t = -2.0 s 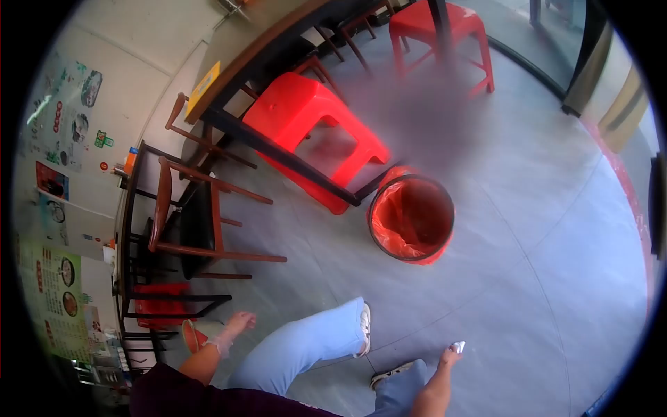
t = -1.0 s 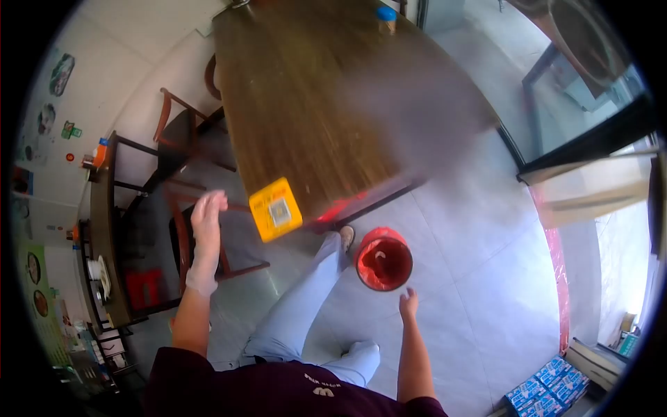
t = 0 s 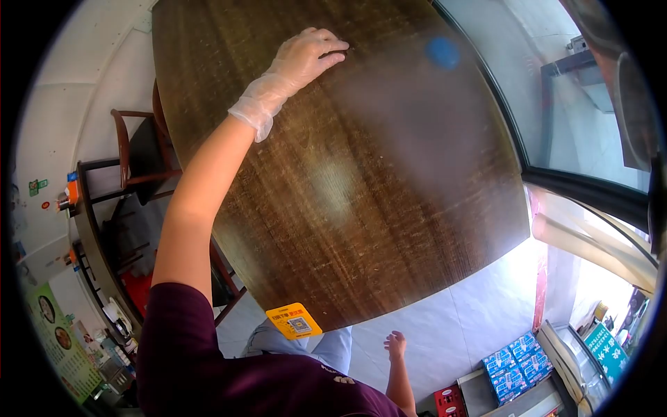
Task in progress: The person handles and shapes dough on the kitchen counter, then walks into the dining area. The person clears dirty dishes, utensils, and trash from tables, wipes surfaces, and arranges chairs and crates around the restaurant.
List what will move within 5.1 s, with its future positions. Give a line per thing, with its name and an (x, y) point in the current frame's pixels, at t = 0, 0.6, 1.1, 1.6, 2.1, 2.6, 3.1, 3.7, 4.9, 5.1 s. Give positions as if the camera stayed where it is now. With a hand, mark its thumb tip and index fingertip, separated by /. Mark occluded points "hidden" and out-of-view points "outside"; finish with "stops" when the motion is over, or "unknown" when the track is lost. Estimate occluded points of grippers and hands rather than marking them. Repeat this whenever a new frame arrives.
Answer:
wooden chair with black seat: (222, 279) (222, 279) (222, 279) (222, 279) (222, 279) (196, 273) (179, 265) stops
left hand: (341, 57)/(343, 47) (361, 118)/(361, 113) (390, 341)/(387, 341) (366, 341)/(368, 336) (218, 337)/(217, 330) (198, 307)/(193, 302) (175, 298)/(169, 293) (130, 271)/(135, 268) (118, 176)/(121, 174) (128, 179)/(132, 179)
right hand: (390, 336)/(392, 331) (388, 346)/(389, 341) (399, 374)/(400, 368) (400, 377)/(400, 372) (410, 354)/(417, 345) (299, 331)/(303, 318) (245, 276)/(250, 258) (150, 187)/(152, 173) (122, 123)/(125, 120) (122, 120)/(127, 116)

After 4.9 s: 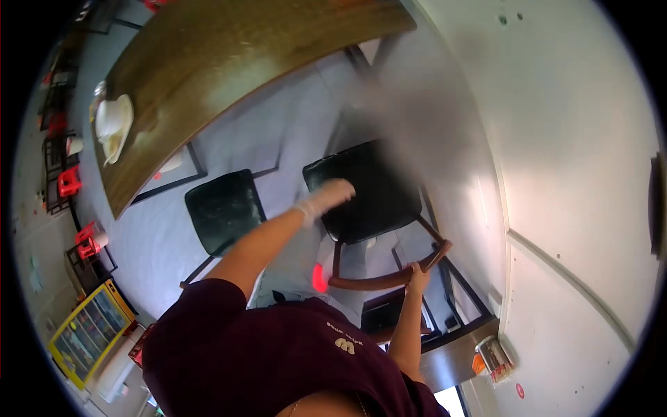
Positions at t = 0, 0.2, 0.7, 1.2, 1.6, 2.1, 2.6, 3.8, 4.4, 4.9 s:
wooden chair with black seat: (367, 195) (369, 196) (375, 200) (378, 208) (366, 193) (352, 155) (345, 156) (315, 182) stops
white tissue and red straw: (356, 100) (356, 100) (356, 100) (356, 100) (339, 118) (230, 231) (222, 312) (181, 286) (126, 267) (126, 192)
left hand: (348, 194)/(351, 195) (343, 137)/(341, 140) (367, 134)/(370, 131) (364, 104)/(362, 101) (336, 119)/(334, 119) (240, 239)/(237, 238) (227, 313)/(227, 310) (176, 284)/(178, 283) (123, 267)/(121, 270) (119, 196)/(119, 195)
right hand: (414, 264)/(417, 263) (417, 265)/(420, 264) (420, 273)/(424, 275) (420, 273)/(423, 277) (424, 260)/(421, 263) (419, 198)/(418, 200) (414, 214)/(414, 215) (245, 230)/(249, 227) (154, 232)/(154, 225) (124, 179)/(125, 173)

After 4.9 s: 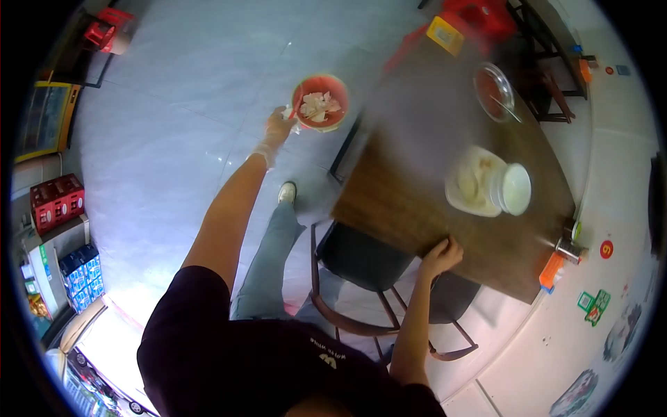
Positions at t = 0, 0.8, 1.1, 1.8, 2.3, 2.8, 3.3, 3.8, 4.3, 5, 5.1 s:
white tissue and red straw: (291, 115) (326, 107) (326, 107) hidden hidden hidden hidden hidden hidden hidden hidden
left hand: (296, 120)/(285, 108) (322, 100)/(317, 103) (311, 119)/(308, 119) (305, 232)/(306, 227) (402, 357)/(403, 350) (414, 392)/(412, 388) (366, 414)/(364, 409) (370, 402)/(368, 399) (369, 408)/(368, 405) (408, 387)/(406, 384) (408, 381)/(406, 378)
right hand: (447, 242)/(453, 239) (447, 230)/(452, 231) (448, 238)/(454, 235) (355, 390)/(363, 391) outside outside outside outside outside outside outside

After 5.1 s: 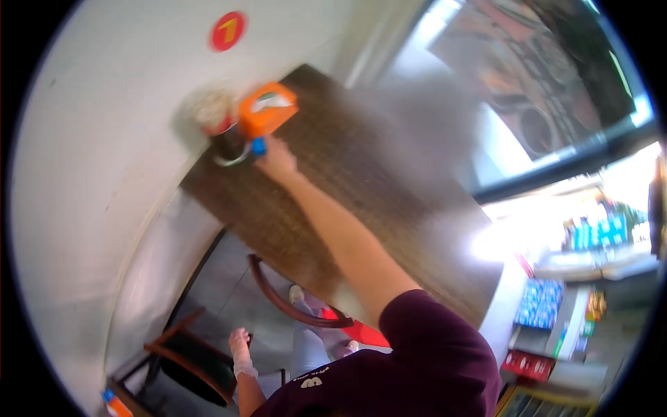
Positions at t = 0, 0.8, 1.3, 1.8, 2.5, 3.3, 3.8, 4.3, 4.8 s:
toothpick holder with blue lid: (258, 147) (271, 184) (271, 184) hidden hidden hidden hidden hidden hidden
left hand: (240, 329)/(244, 330) (378, 338)/(374, 341) (447, 390)/(440, 392) (468, 367)/(463, 370) outside (568, 408)/(570, 407) (571, 404)/(573, 402) (573, 380)/(574, 380) (567, 373)/(568, 372)
right hand: (260, 164)/(269, 135) outside outside outside outside outside (539, 397)/(539, 397) (564, 389)/(564, 389) (567, 371)/(566, 371)

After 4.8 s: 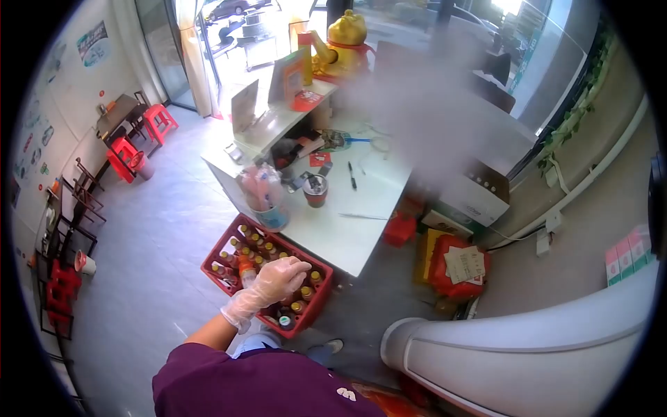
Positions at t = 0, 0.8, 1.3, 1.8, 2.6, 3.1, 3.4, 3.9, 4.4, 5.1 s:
left hand: (303, 275)/(306, 268) (365, 288)/(368, 281) (339, 287)/(343, 280) (300, 296)/(301, 289) (104, 314)/(105, 312) (77, 283)/(79, 283) (66, 287)/(68, 288) (44, 253)/(45, 253) (42, 274)/(43, 276) unknown
right hand: (517, 343)/(515, 345) (475, 318)/(472, 318) (444, 305)/(441, 306) (396, 299)/(393, 300) (188, 278)/(191, 281) (180, 269)/(181, 273) (105, 220)/(106, 221) unknown

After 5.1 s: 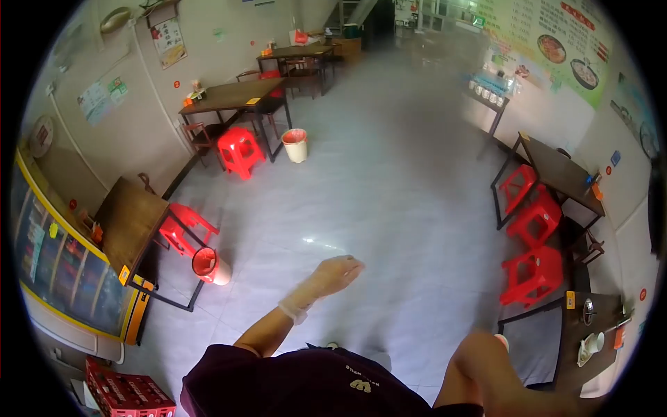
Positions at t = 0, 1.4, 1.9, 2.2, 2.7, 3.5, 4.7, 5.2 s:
left hand: (357, 272)/(358, 269) (335, 134)/(335, 136) (263, 124)/(262, 127) (229, 143)/(228, 148) (179, 126)/(179, 130) (141, 158)/(142, 161) (110, 164)/(111, 168) (108, 163)/(109, 168)

